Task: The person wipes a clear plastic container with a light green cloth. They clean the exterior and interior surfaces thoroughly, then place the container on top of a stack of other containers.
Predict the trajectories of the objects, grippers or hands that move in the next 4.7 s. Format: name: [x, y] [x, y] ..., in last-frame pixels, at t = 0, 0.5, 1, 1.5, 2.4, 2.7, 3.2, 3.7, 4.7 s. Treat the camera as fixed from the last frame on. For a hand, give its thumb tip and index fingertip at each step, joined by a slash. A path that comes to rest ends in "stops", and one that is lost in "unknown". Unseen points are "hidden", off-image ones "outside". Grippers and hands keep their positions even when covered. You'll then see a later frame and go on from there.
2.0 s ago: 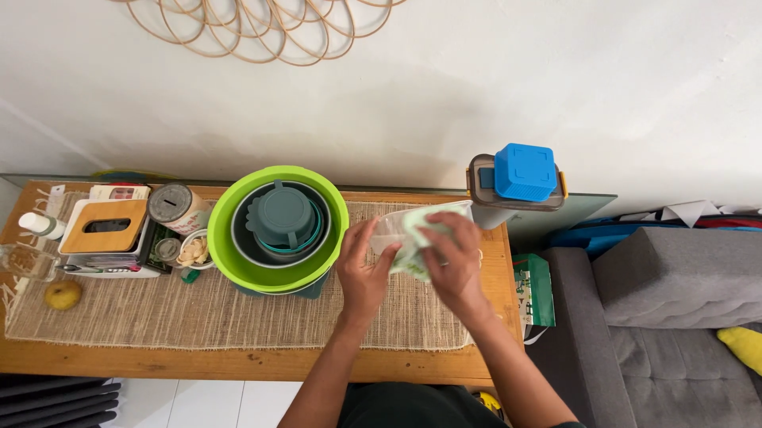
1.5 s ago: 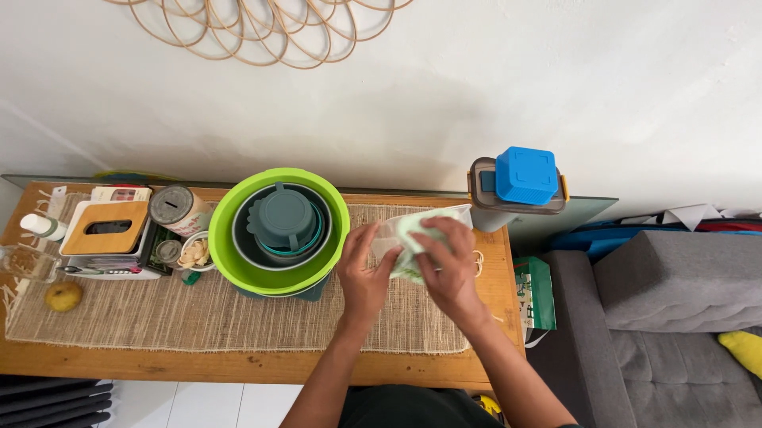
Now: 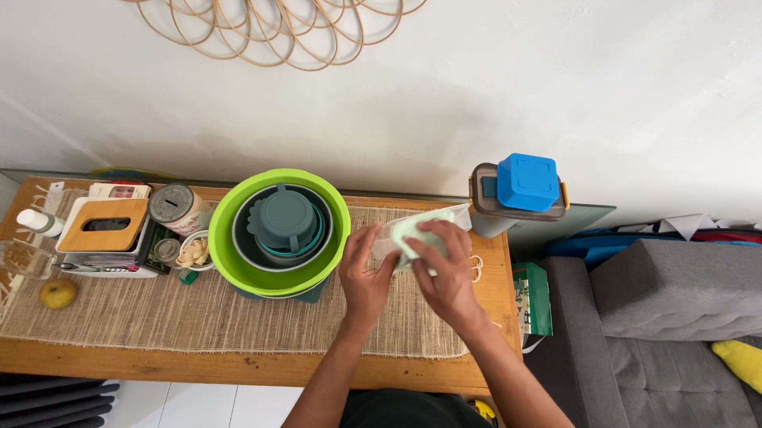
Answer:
light green cloth: [414, 238] [425, 235] [437, 235] [441, 237] [421, 232] [432, 222] [443, 223] [441, 233] [431, 240]
right hand: [414, 250]/[406, 242] [421, 246]/[418, 239] [438, 236]/[436, 230] [453, 231]/[450, 225] [424, 237]/[420, 230] [433, 231]/[430, 226] [449, 223]/[447, 224] [453, 230]/[453, 228] [440, 240]/[439, 237]

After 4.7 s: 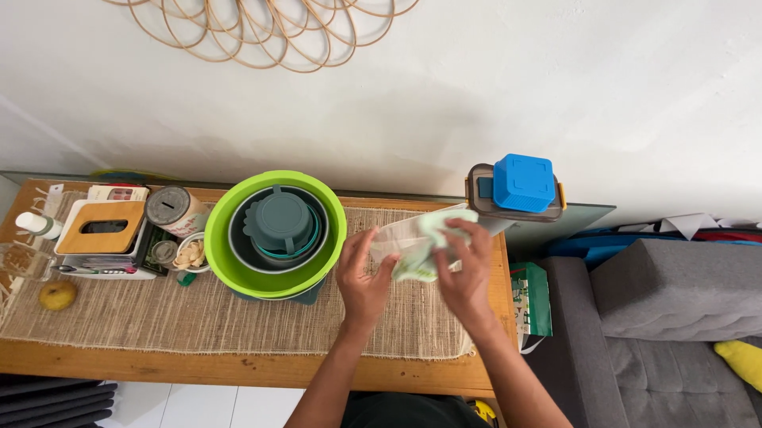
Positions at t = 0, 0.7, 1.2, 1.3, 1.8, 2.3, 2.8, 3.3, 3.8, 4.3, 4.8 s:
light green cloth: [430, 243] [444, 236] [434, 232] [429, 230] [440, 231] [441, 232] [431, 232] [417, 239] [451, 239] [446, 250] [422, 244]
left hand: [391, 252]/[371, 223] [389, 251]/[366, 223] [385, 243]/[363, 216] [390, 243]/[367, 215] [392, 241]/[372, 216] [390, 241]/[368, 215] [382, 244]/[360, 218] [386, 247]/[366, 222] [371, 247]/[351, 223] [407, 251]/[380, 208] [408, 253]/[396, 215]
right hand: [439, 242]/[438, 239] [458, 230]/[454, 222] [444, 230]/[443, 221] [433, 234]/[431, 227] [452, 226]/[452, 219] [454, 227]/[452, 224] [445, 228]/[442, 223] [433, 232]/[428, 229] [463, 230]/[458, 239] [452, 246]/[455, 252] [424, 253]/[436, 258]

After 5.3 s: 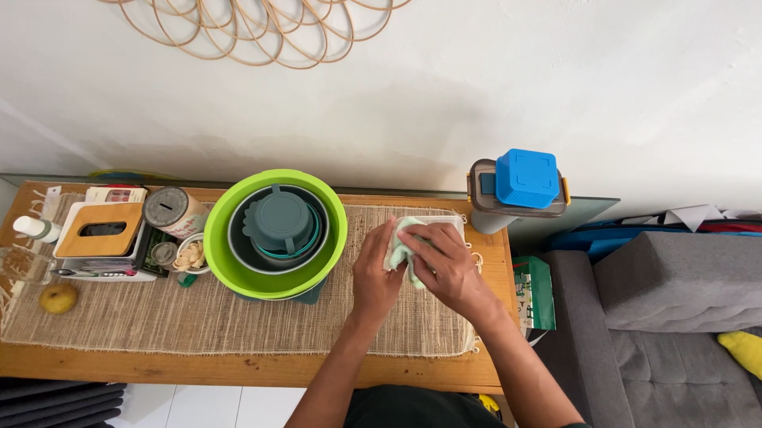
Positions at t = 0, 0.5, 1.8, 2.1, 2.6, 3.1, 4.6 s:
light green cloth: [407, 247] [415, 255] [413, 250] [430, 250] [443, 257] [439, 255] [415, 251]
right hand: [413, 251]/[398, 236] [425, 252]/[410, 236] [423, 256]/[410, 242] [442, 246]/[428, 233] [461, 245]/[445, 229] [463, 246]/[444, 233] [419, 254]/[405, 254]

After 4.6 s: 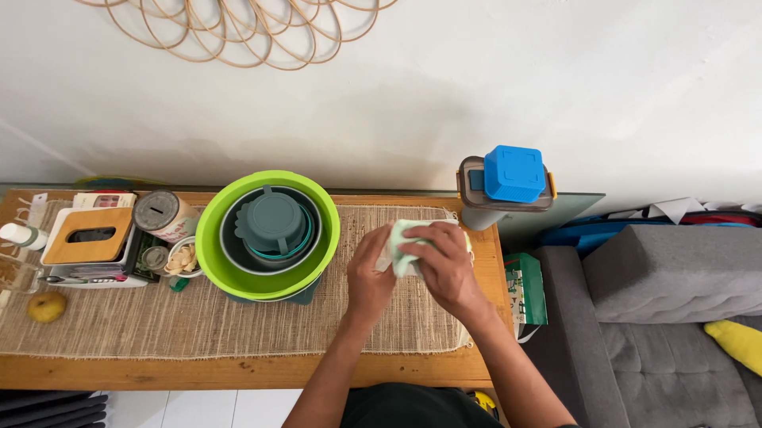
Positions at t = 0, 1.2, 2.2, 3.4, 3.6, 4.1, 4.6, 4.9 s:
clear rectangular plastic container: [417, 246] [411, 247] [410, 241] [419, 235] [418, 223] [398, 227] [394, 231] [402, 231]
light green cloth: [408, 246] [433, 244] [424, 241] [468, 284] [454, 283] [428, 291] [440, 253] [400, 235]
left hand: [402, 253]/[389, 221] [403, 251]/[385, 219] [402, 249]/[383, 217] [394, 251]/[383, 222] [382, 248]/[369, 214] [348, 235]/[395, 218] [359, 241]/[385, 229] [365, 243]/[397, 234]
right hand: [413, 249]/[399, 250] [450, 236]/[432, 232] [438, 231]/[421, 228] [474, 251]/[454, 243] [468, 252]/[450, 251] [436, 270]/[422, 271] [462, 229]/[455, 216] [406, 260]/[395, 231]

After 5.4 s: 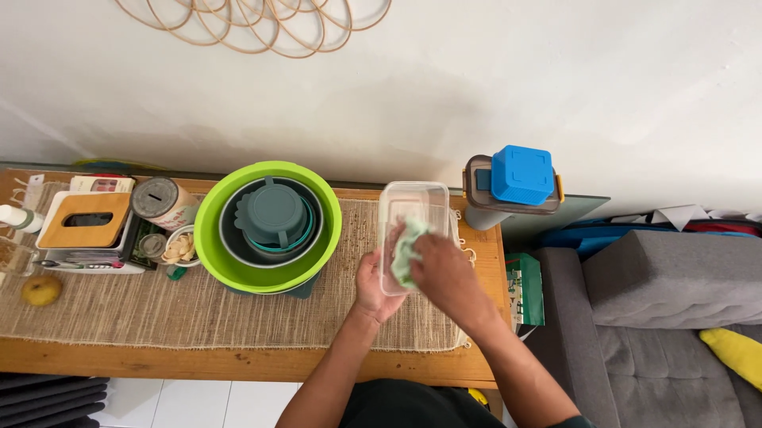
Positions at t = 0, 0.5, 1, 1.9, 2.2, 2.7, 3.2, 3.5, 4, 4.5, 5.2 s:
light green cloth: [408, 251] [408, 235] [408, 231] [395, 257] [409, 236] [402, 231] [397, 256] [410, 234] [391, 259] [401, 251] [398, 257]
left hand: [381, 252]/[405, 233] [375, 245]/[411, 241] [375, 245]/[416, 238] [373, 241]/[416, 234] [375, 249]/[417, 240] [380, 242]/[417, 237] [380, 248]/[412, 240] [380, 246]/[414, 237] [367, 246]/[399, 240] stops
right hand: [413, 264]/[416, 258] [418, 248]/[413, 211] [421, 235]/[407, 209] [400, 273]/[395, 261] [415, 244]/[411, 225] [417, 236]/[402, 217] [402, 274]/[398, 261] [421, 233]/[405, 210] [394, 265]/[380, 243] [410, 269]/[402, 268] [413, 268]/[392, 248]

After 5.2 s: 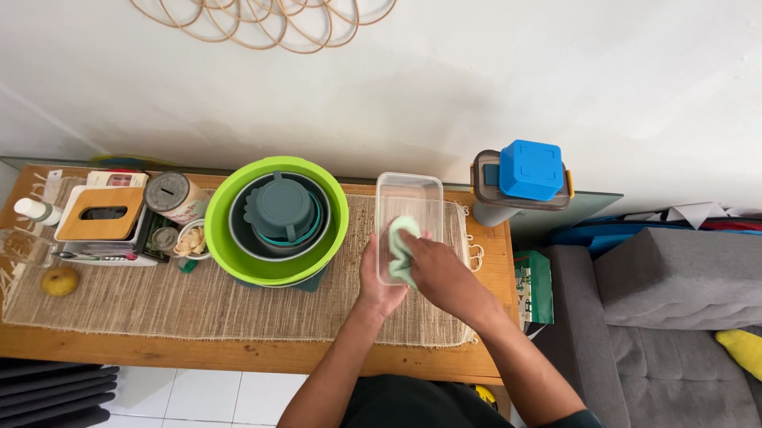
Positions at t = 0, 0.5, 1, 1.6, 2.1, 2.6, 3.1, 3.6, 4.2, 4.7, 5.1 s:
clear rectangular plastic container: [408, 228] [421, 233] [425, 234] [414, 228] [417, 229] [421, 234] [415, 229] [409, 227] [423, 234] [415, 226] [429, 237]
light green cloth: [402, 248] [421, 228] [409, 226] [394, 239] [401, 254] [415, 235] [394, 247] [399, 265] [425, 225] [395, 276] [412, 222]
left hand: [371, 234]/[408, 223] [381, 237]/[412, 220] [383, 236]/[420, 226] [372, 233]/[408, 229] [373, 236]/[410, 232] [380, 235]/[419, 231] [374, 239]/[406, 237] [366, 232]/[411, 219] [380, 239]/[418, 220] [373, 232]/[405, 230] [385, 240]/[423, 231]
right hand: [418, 260]/[397, 240] [435, 229]/[422, 224] [422, 225]/[402, 207] [402, 241]/[392, 225] [409, 263]/[404, 258] [437, 232]/[422, 213] [405, 243]/[386, 237] [411, 266]/[403, 268] [444, 213]/[433, 212] [399, 262]/[390, 256] [426, 216]/[408, 207]

